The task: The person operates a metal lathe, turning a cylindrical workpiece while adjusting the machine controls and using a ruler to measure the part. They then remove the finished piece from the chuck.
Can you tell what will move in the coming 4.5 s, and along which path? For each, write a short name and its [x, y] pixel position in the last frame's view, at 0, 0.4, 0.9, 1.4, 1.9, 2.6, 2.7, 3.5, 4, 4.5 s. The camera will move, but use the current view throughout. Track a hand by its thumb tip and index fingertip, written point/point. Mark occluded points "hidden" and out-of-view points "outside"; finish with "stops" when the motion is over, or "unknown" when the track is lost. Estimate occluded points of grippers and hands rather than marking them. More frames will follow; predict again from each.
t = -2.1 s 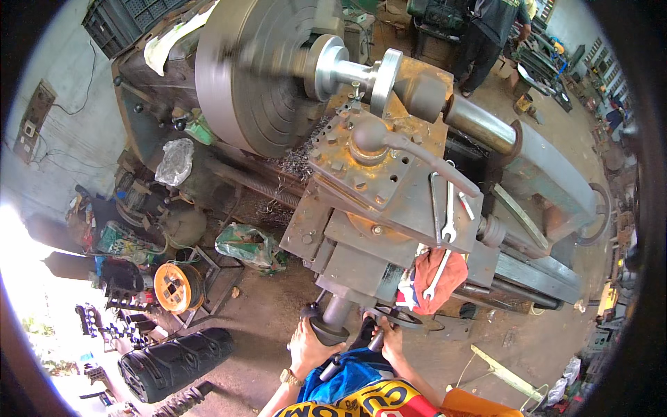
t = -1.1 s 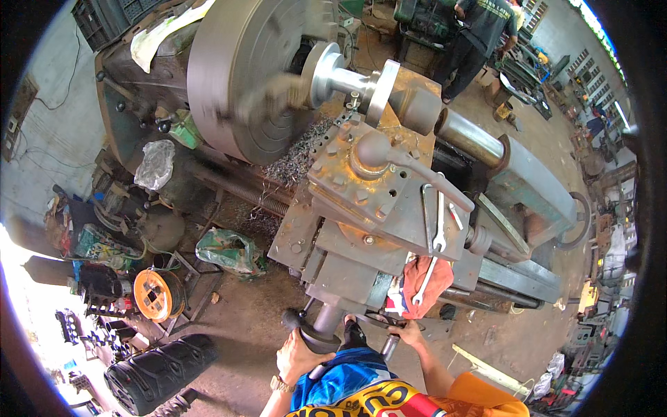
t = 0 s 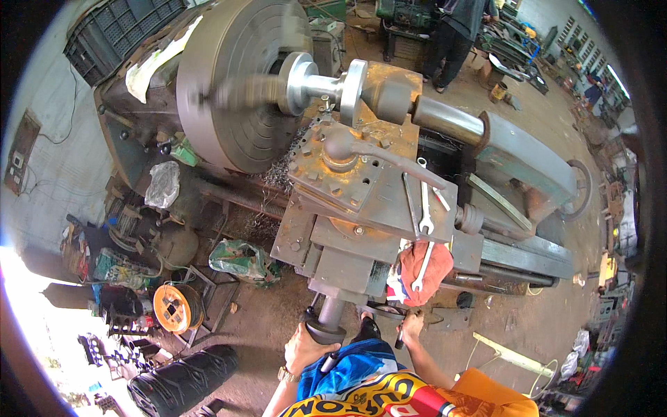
right hand: [411, 312]/[411, 312] [404, 315]/[406, 311] [412, 312]/[407, 312] [413, 312]/[408, 313] [395, 308]/[400, 305] [376, 309]/[398, 302] [376, 310]/[401, 303] [381, 315]/[400, 305] [386, 312]/[399, 304] [378, 313]/[391, 303]

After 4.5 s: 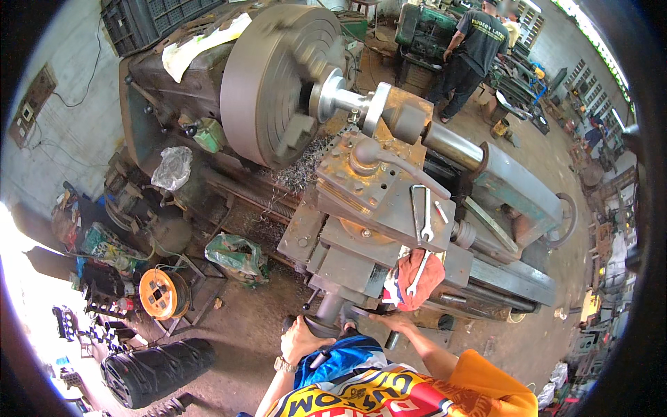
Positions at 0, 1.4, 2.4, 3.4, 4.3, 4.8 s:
right hand: [369, 317]/[380, 312] [374, 319]/[382, 315] [365, 320]/[386, 313] [376, 324]/[390, 326] [383, 324]/[390, 332] [367, 318]/[388, 321]

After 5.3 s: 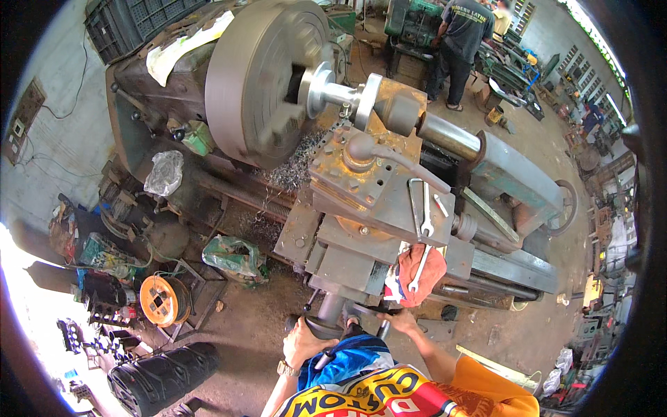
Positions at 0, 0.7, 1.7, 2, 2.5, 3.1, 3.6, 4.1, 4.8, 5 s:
left hand: [337, 343]/[303, 324] [337, 343]/[302, 322] [335, 332]/[321, 308] outside/[449, 401] outside outside outside [334, 337]/[303, 310] [343, 335]/[303, 316] [343, 336]/[303, 317]
right hand: [373, 314]/[380, 308] [380, 315]/[382, 312] [378, 319]/[381, 313] [380, 318]/[385, 314] [386, 319]/[390, 314] [388, 318]/[390, 310] [391, 317]/[391, 312] [393, 317]/[396, 320] [370, 319]/[390, 310] [376, 321]/[394, 314]

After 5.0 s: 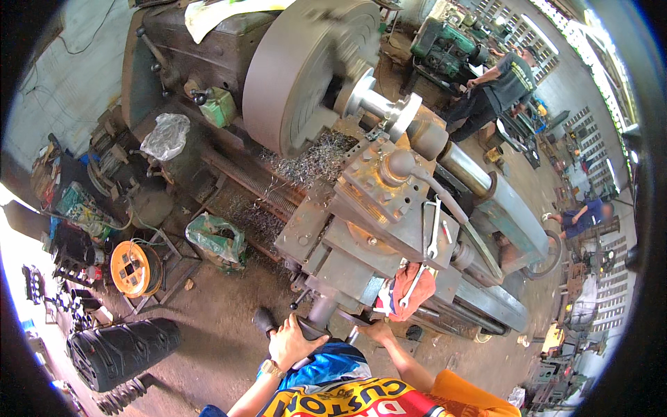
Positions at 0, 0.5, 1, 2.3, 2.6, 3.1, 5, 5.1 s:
right hand: [354, 329]/[370, 324] [360, 330]/[370, 323] [361, 329]/[374, 323] [365, 332]/[372, 322] [364, 330]/[372, 323] [366, 334]/[372, 325] [372, 335]/[377, 335] [374, 334]/[377, 335]

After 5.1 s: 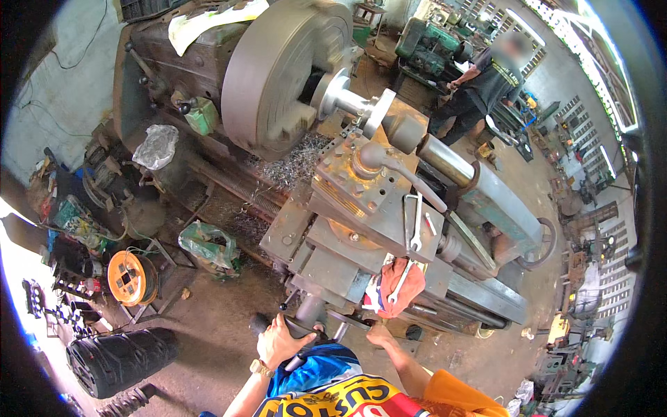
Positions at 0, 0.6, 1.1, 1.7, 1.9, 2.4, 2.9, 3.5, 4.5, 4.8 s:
left hand: [315, 338]/[277, 315] [316, 336]/[277, 314] [294, 367]/[286, 359] [289, 367]/[281, 369] [268, 348]/[258, 353] [302, 356]/[292, 354] [310, 376]/[307, 375] [313, 374]/[308, 375] [306, 338]/[278, 311] [319, 342]/[291, 313]
right hand: [369, 334]/[372, 335] [369, 331]/[370, 333] [366, 333]/[365, 325] [368, 335]/[371, 337] [363, 335]/[369, 334] [363, 332]/[367, 326] [367, 336]/[368, 326] [346, 326]/[354, 323] stops

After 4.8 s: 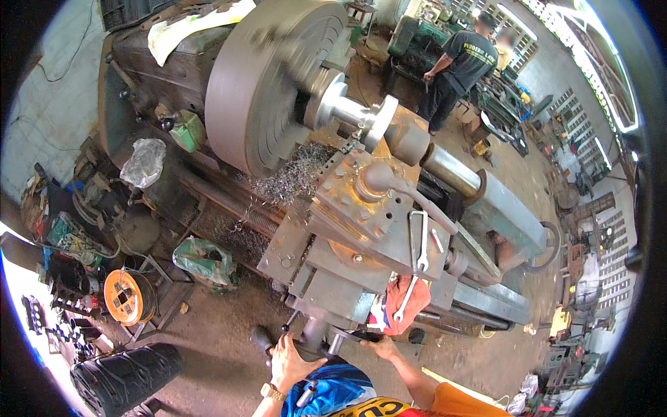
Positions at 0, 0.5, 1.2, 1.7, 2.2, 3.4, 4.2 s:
large spoked carriage handwheel: [355, 336] [363, 337] [385, 342] [389, 343] [391, 344] [389, 343] [358, 338]
right hand: [355, 343]/[359, 334] [362, 343]/[369, 335] [390, 336]/[387, 336] [401, 335]/[394, 335] [403, 337]/[398, 336] [402, 337]/[396, 338] [379, 336]/[375, 336]

